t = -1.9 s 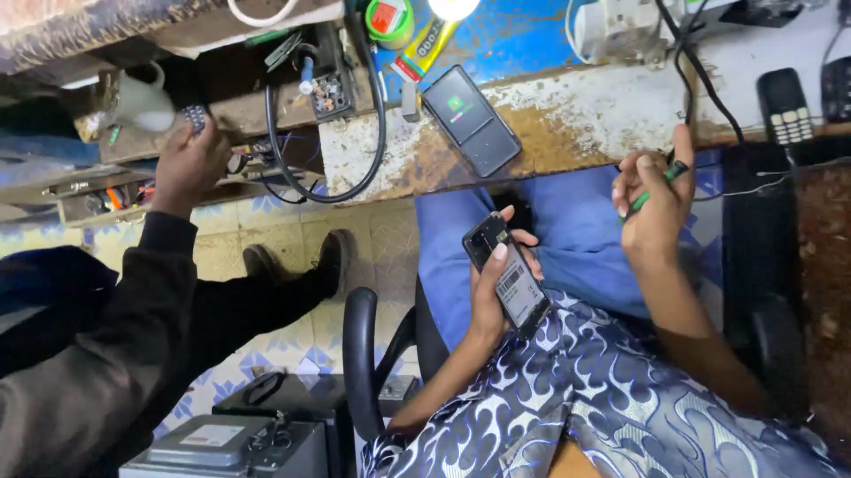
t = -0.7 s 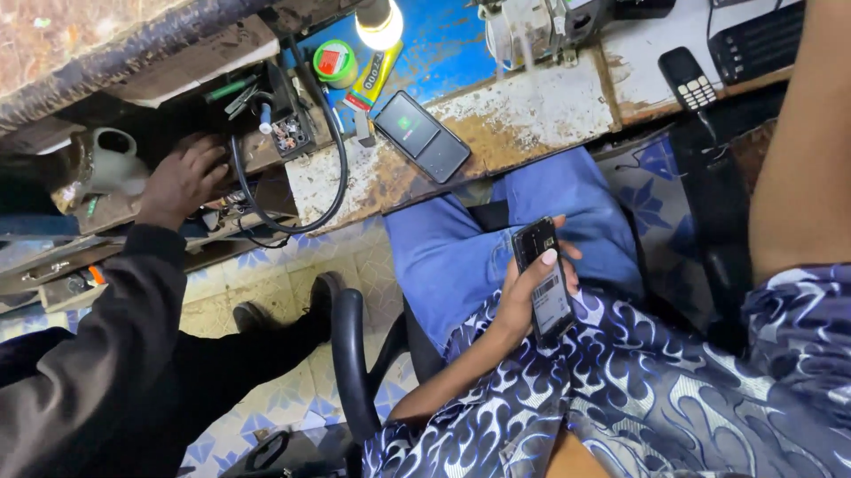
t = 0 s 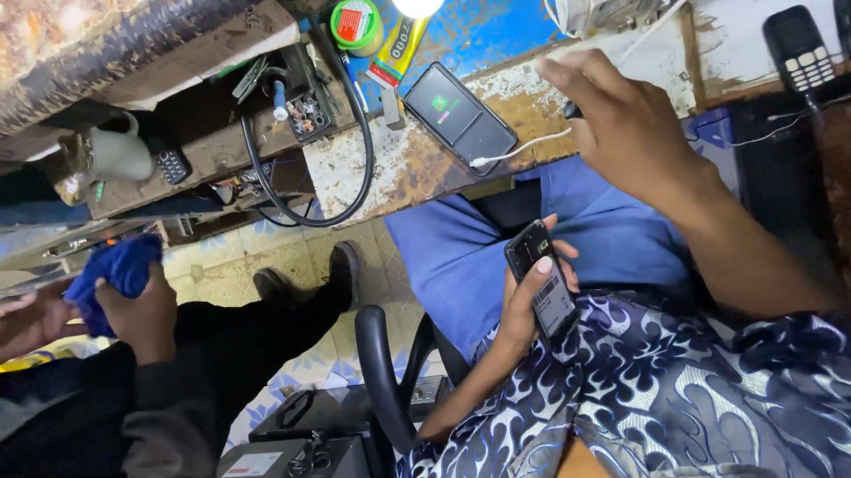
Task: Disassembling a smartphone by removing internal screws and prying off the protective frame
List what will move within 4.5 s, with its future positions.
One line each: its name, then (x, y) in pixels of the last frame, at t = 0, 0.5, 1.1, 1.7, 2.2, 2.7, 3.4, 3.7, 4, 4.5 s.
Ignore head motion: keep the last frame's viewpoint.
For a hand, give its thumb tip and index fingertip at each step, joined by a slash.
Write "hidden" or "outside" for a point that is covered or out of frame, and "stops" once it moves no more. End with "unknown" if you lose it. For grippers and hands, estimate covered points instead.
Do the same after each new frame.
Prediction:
black smartphone with exposed battery: (543, 283) (532, 286) (481, 226) (468, 208) (463, 205) (455, 203) (462, 207) stops
green and black screwdriver: (573, 110) hidden hidden (548, 195) (529, 191) (509, 185) (515, 180) stops
white charging cable: (565, 130) (621, 127) (683, 124) stops
left hand: (547, 260)/(552, 218) (532, 264)/(536, 221) (447, 210)/(488, 166) (422, 179)/(489, 157) (418, 183)/(482, 154) (414, 189)/(464, 149) (418, 181)/(479, 152) stops

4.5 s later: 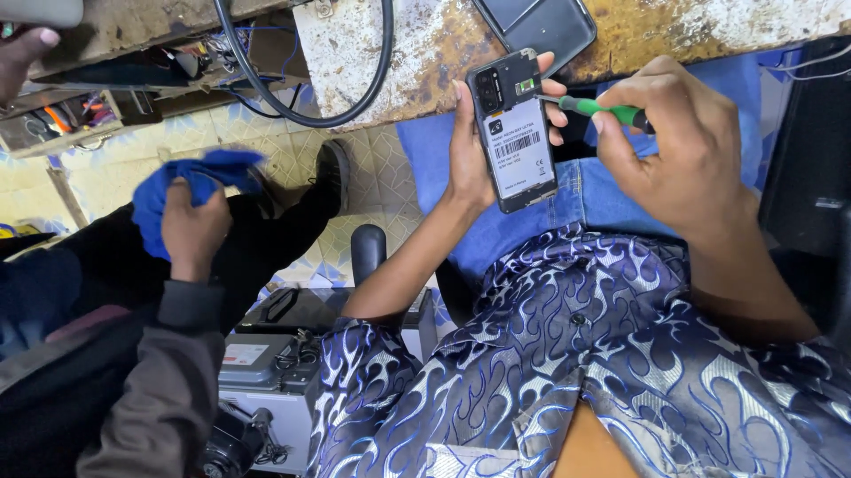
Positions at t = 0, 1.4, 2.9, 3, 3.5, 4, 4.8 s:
black smartphone with exposed battery: (512, 131) (527, 140) (540, 158) (537, 158) (531, 164) (525, 167) (523, 165)
green and black screwdriver: (602, 110) (610, 99) (627, 116) (625, 116) (619, 130) (604, 137) (611, 148)
left hand: (460, 83)/(548, 56) (479, 88)/(565, 60) (503, 106)/(580, 89) (500, 108)/(581, 113) (495, 116)/(563, 61) (486, 113)/(554, 65) (497, 137)/(551, 71)
right hand: (602, 106)/(612, 98) (635, 96)/(639, 93) (611, 129)/(625, 118) (616, 131)/(625, 110) (611, 136)/(634, 124) (605, 160)/(604, 140) (612, 171)/(597, 124)

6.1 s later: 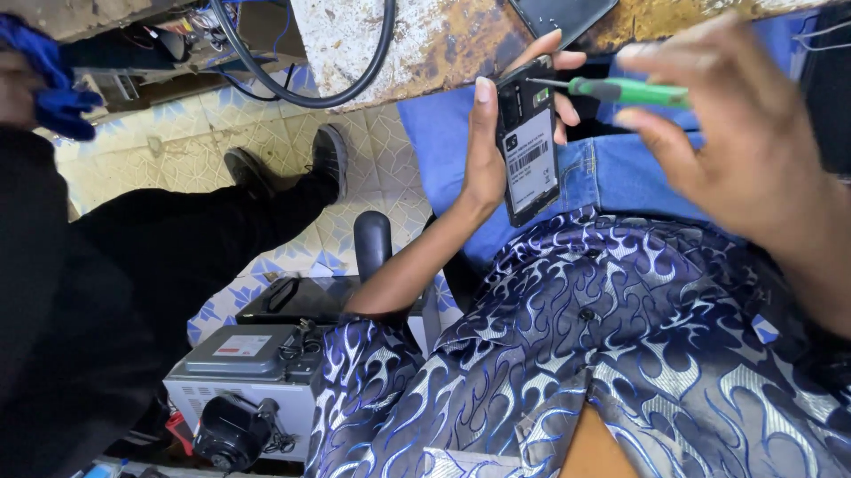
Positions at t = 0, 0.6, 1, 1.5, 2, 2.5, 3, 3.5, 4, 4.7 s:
green and black screwdriver: (620, 90) (621, 81) (621, 76) (621, 79) (626, 75) (637, 66) (658, 66) (584, 77) (620, 55) (716, 10)
left hand: (483, 85)/(555, 35) (488, 67)/(567, 32) (492, 65)/(574, 33) (487, 60)/(572, 31) (488, 57)/(575, 31) (481, 54)/(572, 28) (480, 53)/(571, 24) (506, 67)/(591, 83) (514, 71)/(580, 38) (469, 61)/(559, 18)
right hand: (618, 118)/(638, 57) (656, 70)/(647, 50) (640, 81)/(640, 64) (629, 78)/(649, 51) (639, 73)/(654, 49) (655, 65)/(667, 46) (669, 68)/(691, 54) (551, 84)/(555, 61) (588, 50)/(603, 49) (730, 0)/outside

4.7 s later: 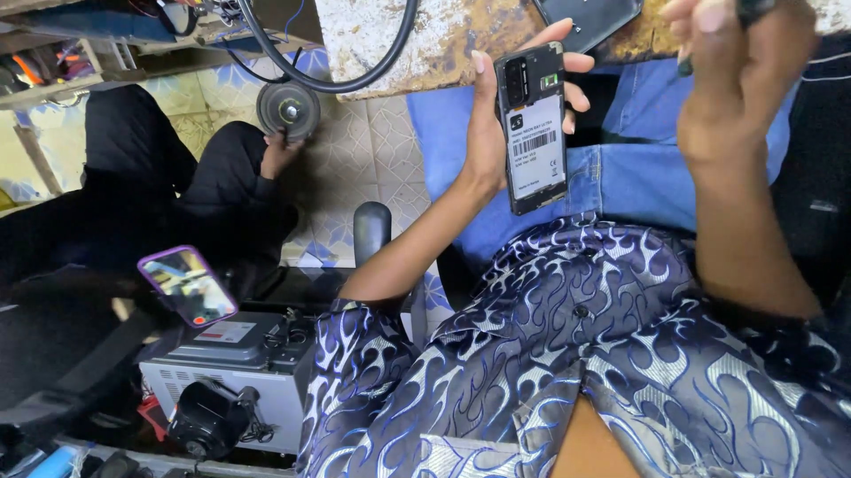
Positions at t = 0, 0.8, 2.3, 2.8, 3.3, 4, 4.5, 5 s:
black smartphone with exposed battery: (533, 129) (538, 137) (540, 145) stops
green and black screwdriver: (718, 29) (635, 92) (631, 90) (634, 99) (634, 90) (630, 94) (633, 95) (677, 90)
left hand: (478, 60)/(567, 26) (484, 61)/(594, 31) (520, 62)/(589, 25) (529, 62)/(601, 33) (531, 64)/(605, 44) (527, 60)/(602, 42) (524, 61)/(601, 43) (530, 67)/(593, 47)
right hand: (732, 21)/(701, 18) (638, 92)/(680, 81) (621, 121)/(652, 69) (660, 98)/(658, 80) (649, 99)/(654, 80) (657, 88)/(662, 65) (650, 89)/(665, 64) (631, 76)/(660, 90)

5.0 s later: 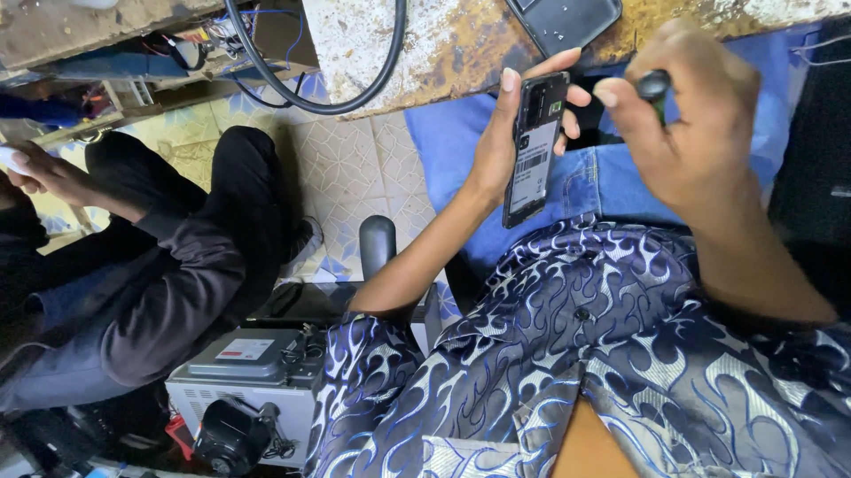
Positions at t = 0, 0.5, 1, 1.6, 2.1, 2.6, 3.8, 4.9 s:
black smartphone with exposed battery: (535, 150) (532, 158) (533, 157) (530, 156) (525, 142) (524, 136) (528, 134) (523, 140)
green and black screwdriver: (652, 90) (583, 97) (577, 105) (575, 95) (615, 23) (689, 11) (619, 70) (603, 59)
left hand: (511, 77)/(574, 53) (532, 96)/(574, 57) (539, 104)/(570, 52) (542, 89)/(571, 60) (496, 73)/(555, 47) (465, 72)/(549, 36) (490, 88)/(549, 41) (485, 78)/(543, 55)
right hand: (605, 81)/(636, 91) (561, 100)/(566, 93) (558, 100)/(563, 98) (575, 108)/(575, 88) (605, 27)/(601, 21) (662, 13)/outside (634, 63)/(641, 62) (599, 53)/(601, 47)

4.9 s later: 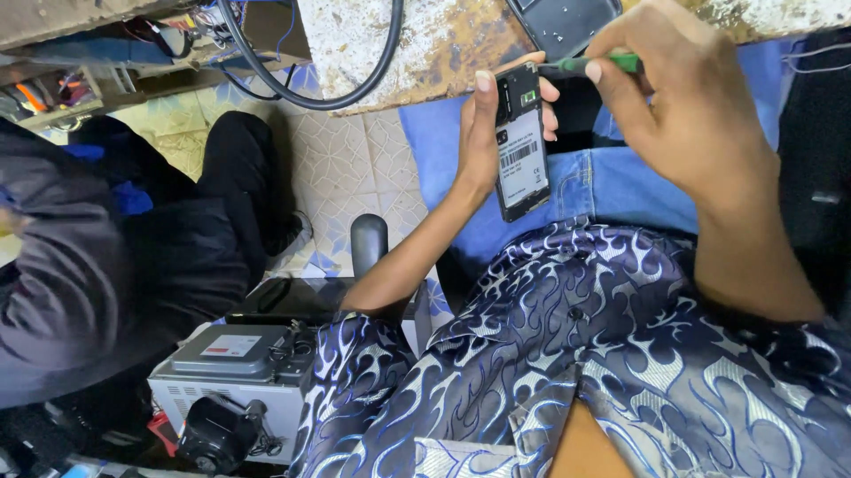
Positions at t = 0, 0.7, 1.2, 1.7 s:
green and black screwdriver: (601, 64) (602, 63) (607, 70) (583, 82)
left hand: (482, 79)/(541, 57) (480, 77)/(544, 66) (486, 80)/(545, 68) (524, 95)/(537, 64)
right hand: (598, 58)/(600, 51) (599, 53)/(605, 59) (598, 89)/(594, 56) (589, 93)/(569, 90)

